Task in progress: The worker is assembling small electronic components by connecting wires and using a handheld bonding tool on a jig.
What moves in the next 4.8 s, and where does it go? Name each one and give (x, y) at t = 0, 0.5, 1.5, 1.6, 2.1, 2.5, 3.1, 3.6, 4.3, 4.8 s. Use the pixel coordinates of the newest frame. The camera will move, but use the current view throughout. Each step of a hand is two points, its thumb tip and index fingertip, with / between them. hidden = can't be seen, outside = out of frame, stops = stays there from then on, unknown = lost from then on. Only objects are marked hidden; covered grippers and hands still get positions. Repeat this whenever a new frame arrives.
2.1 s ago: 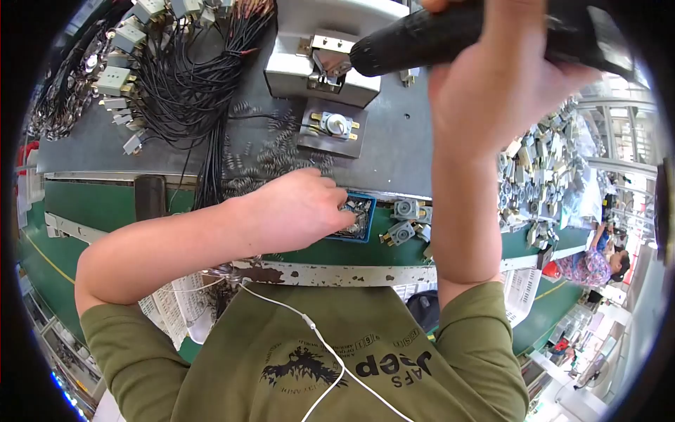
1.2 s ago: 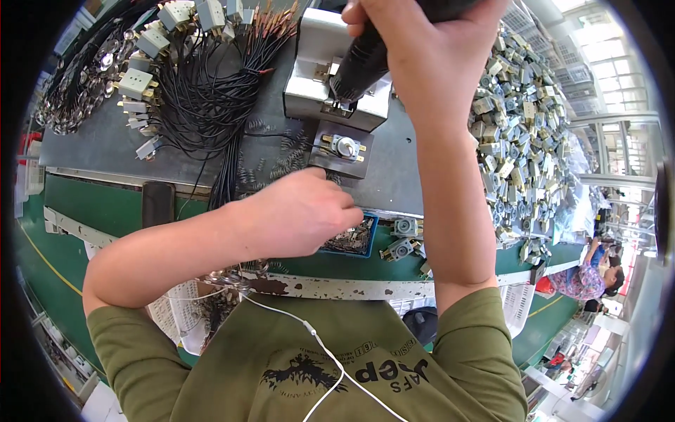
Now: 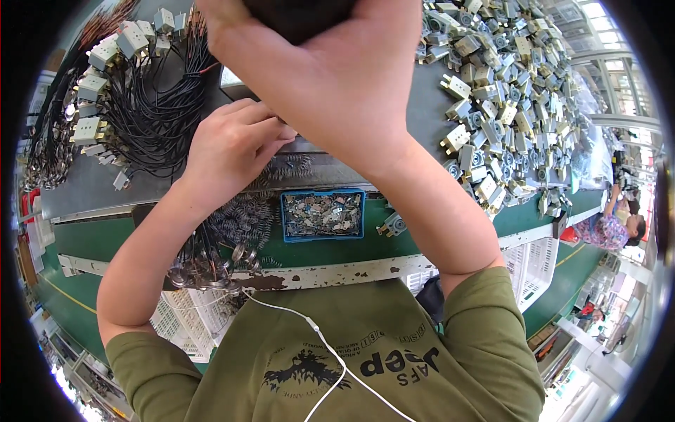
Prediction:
black electric screwdriver: (301, 15) (292, 58) (362, 31) stops
gray thermostat body with brass terminals: (309, 125) (309, 125) (308, 131) (302, 111) hidden hidden hidden hidden hidden hidden
gray thermostat body with brass terminals: hidden hidden (466, 53) (466, 53) (435, 82) (376, 152) (317, 128) (299, 128) (306, 125) (306, 125)
bundle of black wires with metal discs: (185, 153) (185, 153) (185, 153) (185, 153) (185, 153) (185, 153) (185, 153) (185, 153) (190, 216) (194, 220)
left hand: (276, 141)/(279, 133) (291, 135)/(271, 119) (286, 150)/(301, 123) (252, 126)/(258, 96) (139, 88)/(134, 73) (223, 159)/(218, 155) (172, 112)/(161, 107) (158, 116)/(166, 95) (167, 209)/(169, 207) (191, 227)/(175, 218)

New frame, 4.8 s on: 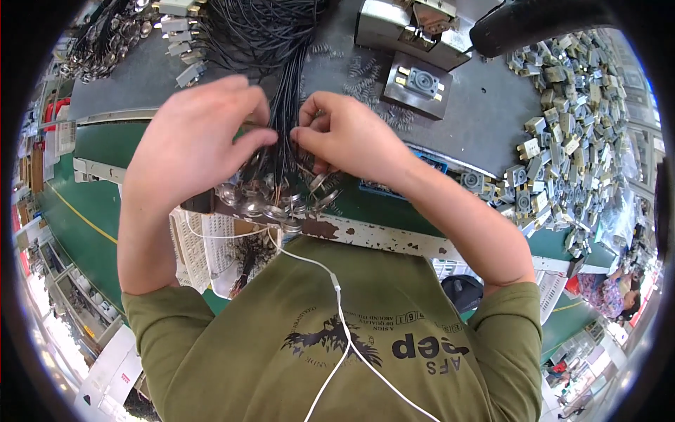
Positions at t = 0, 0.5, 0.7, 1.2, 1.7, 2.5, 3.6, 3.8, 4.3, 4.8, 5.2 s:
black wire with round metal disc: (298, 142) (331, 138) (344, 138) (361, 147) (376, 117) (414, 124) (407, 130) (407, 130) (410, 138) (433, 129) (415, 104)
bundle of black wires with metal discs: (282, 132) (289, 105) (295, 98) (291, 148) stops
left hand: (267, 141)/(250, 127) (280, 156)/(269, 156) (285, 151)/(281, 150) (304, 98)/(305, 91) (268, 9)/(257, 16) (415, 77)/(418, 63) (378, 70)/(382, 62) (385, 71)/(389, 62) (409, 80)/(414, 72) (409, 115)/(411, 103) (383, 100)/(392, 88)
right hand: (294, 138)/(304, 131) (326, 124)/(324, 120) (338, 141)/(330, 124) (368, 176)/(352, 142) (407, 167)/(394, 124) (428, 149)/(428, 112) (417, 101)/(422, 82) (419, 101)/(426, 88) (420, 160)/(430, 145) (450, 154)/(466, 119) (452, 112)/(435, 86)

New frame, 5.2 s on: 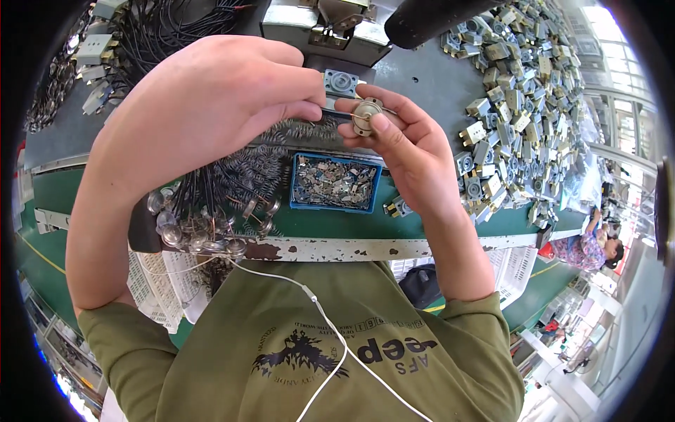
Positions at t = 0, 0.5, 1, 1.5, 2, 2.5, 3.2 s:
black electric screwdriver: (435, 16) (435, 16) (435, 16) (435, 16) (435, 16) outside outside
black wire with round metal disc: (332, 112) (347, 116) (340, 140) (332, 146) (329, 84) (331, 89) (337, 89)
left hand: (291, 117)/(300, 102) (308, 122)/(314, 110) (315, 146)/(308, 125) (323, 156)/(340, 129) (322, 95)/(332, 73) (323, 100)/(329, 76) (326, 96)/(327, 81)
right hand: (374, 114)/(357, 86) (403, 108)/(376, 94) (362, 148)/(353, 112) (403, 125)/(398, 93) unknown

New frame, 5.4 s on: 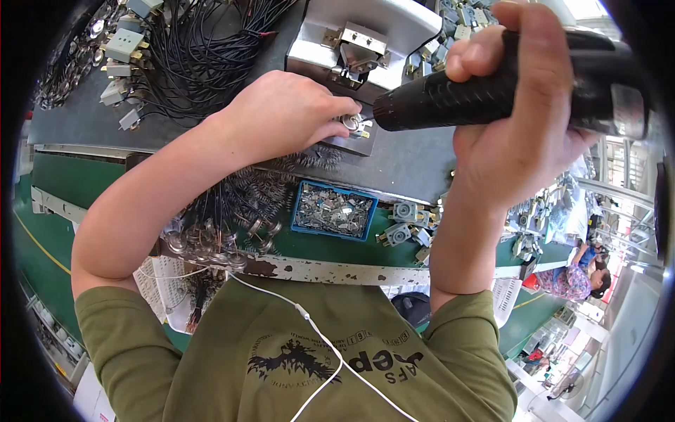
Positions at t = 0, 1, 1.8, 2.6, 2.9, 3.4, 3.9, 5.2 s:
black electric screwdriver: (512, 90) (469, 86) (522, 80) (391, 28) (502, 66) (432, 48) (386, 50) (397, 58)
gray thermostat body with brass terminals: (353, 124) (353, 124) (353, 124) (353, 124) (353, 124) (353, 124) (353, 124) outside
black wire with round metal disc: (346, 121) (342, 120) (296, 122) hidden hidden hidden hidden outside
left hand: (344, 135)/(341, 114) (338, 132)/(344, 111) (317, 221)/(318, 220) (326, 166)/(330, 158) (328, 133)/(328, 122) (321, 127)/(321, 121) (320, 124)/(315, 101) outside
right hand: (514, 11)/(493, 23) (423, 15)/(486, 14) (540, 55)/(586, 65) unknown

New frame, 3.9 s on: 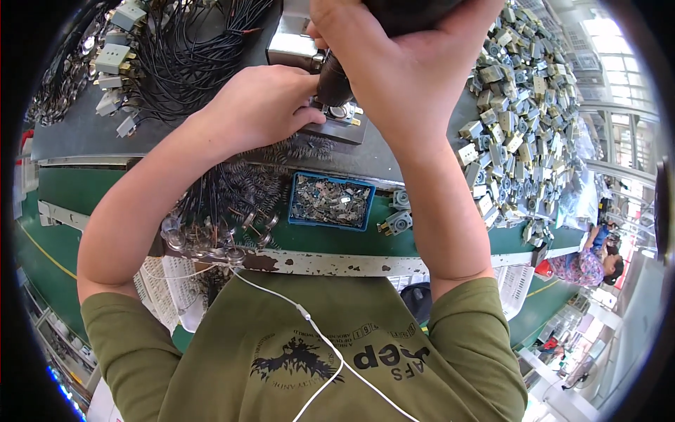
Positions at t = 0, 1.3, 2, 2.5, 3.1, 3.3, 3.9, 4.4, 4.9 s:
black electric screwdriver: (369, 32) (381, 39) stops
gray thermostat body with brass terminals: (340, 112) outside hidden hidden hidden hidden hidden hidden hidden
gray thermostat body with brass terminals: hidden (450, 46) (405, 143) (333, 103) (340, 110) stops
black wire with round metal disc: hidden hidden hidden hidden hidden hidden (246, 147) (248, 157) (265, 142)
bundle of black wires with metal discs: (209, 185) (209, 185) (209, 185) (209, 185) (208, 147) (205, 161) (209, 172) (216, 162) (198, 158)
left hand: (314, 114)/(307, 91) outside (256, 87)/(259, 80) (232, 68)/(239, 51) (196, 195)/(193, 195) (166, 186)/(165, 188) (179, 190)/(179, 189) (199, 211)/(216, 196) (179, 206)/(189, 200)
right hand: outside (450, 49)/(455, 34) (410, 159)/(423, 132) (348, 119)/(340, 104) (245, 166)/(248, 148) (224, 149)/(233, 154) (236, 148)/(247, 139) (239, 152)/(236, 138) (255, 141)/(252, 129)

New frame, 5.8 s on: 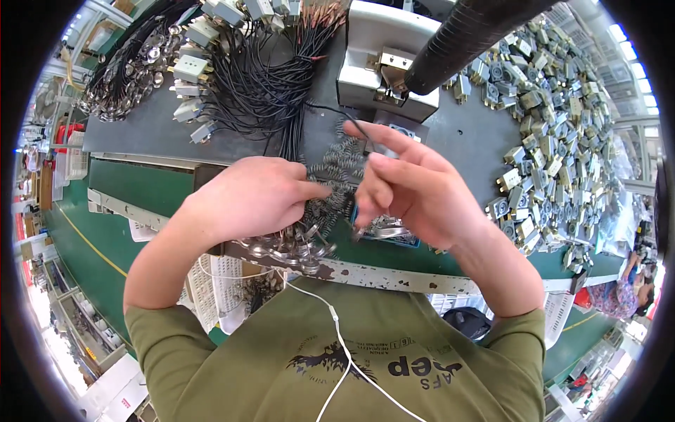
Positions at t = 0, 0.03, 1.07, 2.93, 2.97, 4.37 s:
black wire with round metal disc: (366, 137) (362, 148) (373, 172) (373, 172) (373, 172) (376, 176)
bundle of black wires with metal discs: (292, 148) (294, 147) (290, 175) stops
left hand: (297, 204)/(314, 195) (297, 200)/(311, 190) (358, 120)/(359, 105) (84, 245)/(62, 226) (86, 224)/(65, 198) (391, 132)/(388, 125)
right hand: (369, 155)/(346, 127) (359, 166)/(337, 135) (399, 186)/(415, 156) (533, 349)/(543, 320) (480, 259)/(478, 222) (381, 226)/(381, 175)

